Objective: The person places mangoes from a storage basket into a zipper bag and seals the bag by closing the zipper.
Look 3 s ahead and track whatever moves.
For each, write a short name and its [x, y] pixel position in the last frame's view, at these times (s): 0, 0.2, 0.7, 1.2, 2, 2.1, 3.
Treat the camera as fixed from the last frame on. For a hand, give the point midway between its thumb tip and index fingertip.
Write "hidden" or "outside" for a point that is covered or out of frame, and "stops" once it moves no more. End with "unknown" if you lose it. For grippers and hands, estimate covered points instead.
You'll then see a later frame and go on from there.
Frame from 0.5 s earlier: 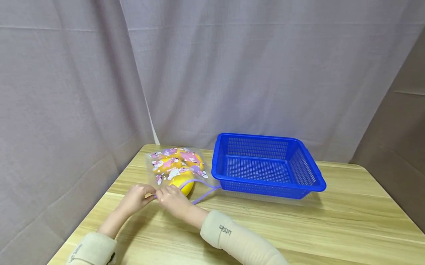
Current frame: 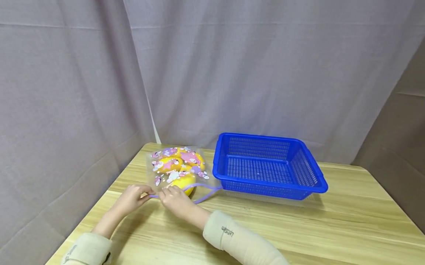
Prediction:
left hand: [161, 195] [160, 196] [157, 196] [155, 194] [148, 192] [148, 192] [141, 190]
right hand: [171, 195] [171, 195] [178, 196] [185, 194] [188, 194] [189, 195] [203, 196]

